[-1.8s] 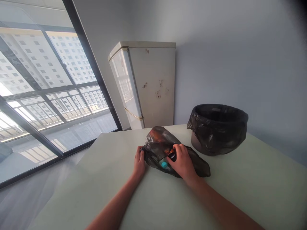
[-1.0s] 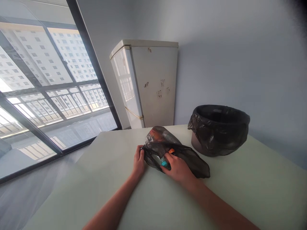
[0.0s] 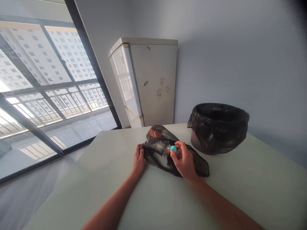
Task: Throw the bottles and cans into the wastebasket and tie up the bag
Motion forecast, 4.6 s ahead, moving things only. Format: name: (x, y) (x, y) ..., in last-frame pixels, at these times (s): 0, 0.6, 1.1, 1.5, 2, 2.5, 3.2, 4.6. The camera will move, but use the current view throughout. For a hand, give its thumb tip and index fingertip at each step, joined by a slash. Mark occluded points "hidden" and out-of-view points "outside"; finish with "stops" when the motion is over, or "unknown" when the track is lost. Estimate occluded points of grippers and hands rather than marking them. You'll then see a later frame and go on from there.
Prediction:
black plastic bag: (167, 148) (169, 147) (172, 163) (167, 157) stops
clear bottle with teal cap: (168, 151) (175, 160) (169, 152) (158, 144) (159, 144) (131, 132) (100, 136) (107, 138)
left hand: (143, 148)/(145, 148) (143, 147)/(145, 149) (146, 150)/(145, 146) (145, 151)/(139, 141) (151, 153)/(142, 142) (135, 142)/(131, 141) (113, 141)/(109, 143) (129, 148)/(125, 155)
right hand: (171, 150)/(174, 146) (195, 140)/(191, 144) (192, 138)/(188, 144) (181, 141)/(178, 142) (181, 141)/(178, 135) (169, 151)/(165, 147) (170, 151)/(168, 153) (168, 155)/(173, 148)

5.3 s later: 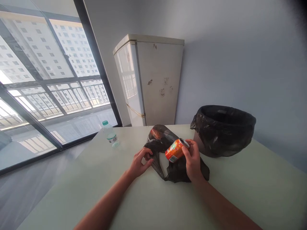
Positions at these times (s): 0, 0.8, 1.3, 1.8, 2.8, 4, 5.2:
black plastic bag: (173, 161) (173, 161) (173, 161) (173, 161) (173, 154) (174, 154) (173, 163)
clear bottle with teal cap: hidden hidden hidden hidden (184, 149) (184, 148) (176, 146)
orange soda can: (176, 151) (132, 138) (131, 140) stops
left hand: (153, 159)/(153, 155) (137, 143)/(129, 136) (135, 144)/(130, 139) (132, 141)/(124, 137) (150, 156)/(154, 150) (150, 156)/(154, 149) (149, 154)/(151, 147)
right hand: (184, 146)/(186, 142) (170, 157)/(168, 157) (168, 157)/(173, 168) (173, 153)/(170, 143) (184, 149)/(182, 142) (184, 144)/(186, 140) (171, 152)/(175, 144)

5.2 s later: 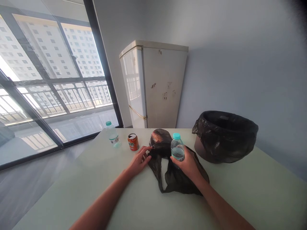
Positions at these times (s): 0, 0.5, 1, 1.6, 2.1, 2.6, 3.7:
black plastic bag: (175, 166) (175, 168) (178, 161) (178, 161) (178, 161) (175, 162) (172, 160)
clear bottle with teal cap: (177, 149) (173, 150) (162, 155) (140, 154) (102, 150) (100, 151) (96, 154)
left hand: (150, 156)/(152, 149) (151, 158)/(154, 150) (151, 167)/(154, 152) (137, 161)/(140, 145) (106, 152)/(101, 144) unknown
right hand: (172, 155)/(176, 148) (171, 162)/(173, 155) (163, 169)/(162, 152) (165, 161)/(162, 164) (175, 158)/(174, 161) (174, 158)/(171, 151) (170, 163)/(163, 153)

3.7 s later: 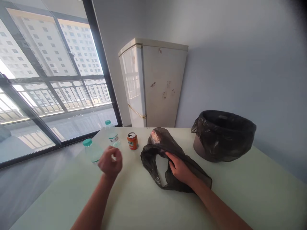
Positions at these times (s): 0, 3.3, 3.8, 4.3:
black plastic bag: (172, 158) (178, 175) (175, 166) (173, 163)
orange soda can: (155, 138) hidden hidden (199, 175)
left hand: (119, 152)/(119, 155) (156, 158)/(157, 149) (154, 161)/(153, 152) (154, 161)/(153, 152)

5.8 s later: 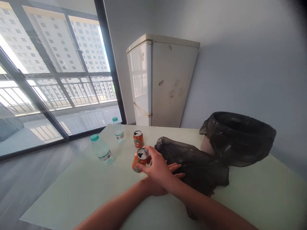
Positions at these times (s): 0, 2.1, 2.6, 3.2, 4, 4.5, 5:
black plastic bag: (194, 167) (194, 167) (183, 173) (176, 190) (174, 194) (173, 196) (172, 199)
orange soda can: (141, 160) (129, 158) stops
right hand: (138, 165)/(141, 149) (160, 159)/(157, 159) (190, 165)/(194, 169) (190, 147)/(187, 145) (179, 165)/(178, 160) (175, 167)/(172, 158) (174, 166)/(172, 167)

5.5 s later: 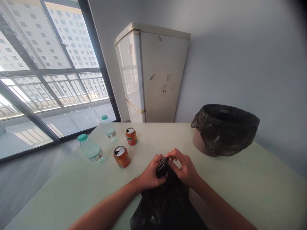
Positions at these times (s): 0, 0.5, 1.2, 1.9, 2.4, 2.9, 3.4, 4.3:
black plastic bag: (166, 198) (160, 192) (161, 169) (165, 144) (155, 158) (157, 157) (166, 170) (180, 157)
right hand: (169, 161)/(166, 159) (185, 142)/(184, 142) (194, 139)/(193, 134) (191, 142)/(193, 132) (168, 164)/(162, 160) (165, 160)/(161, 155) (159, 188)/(149, 177) (169, 152)/(161, 159)

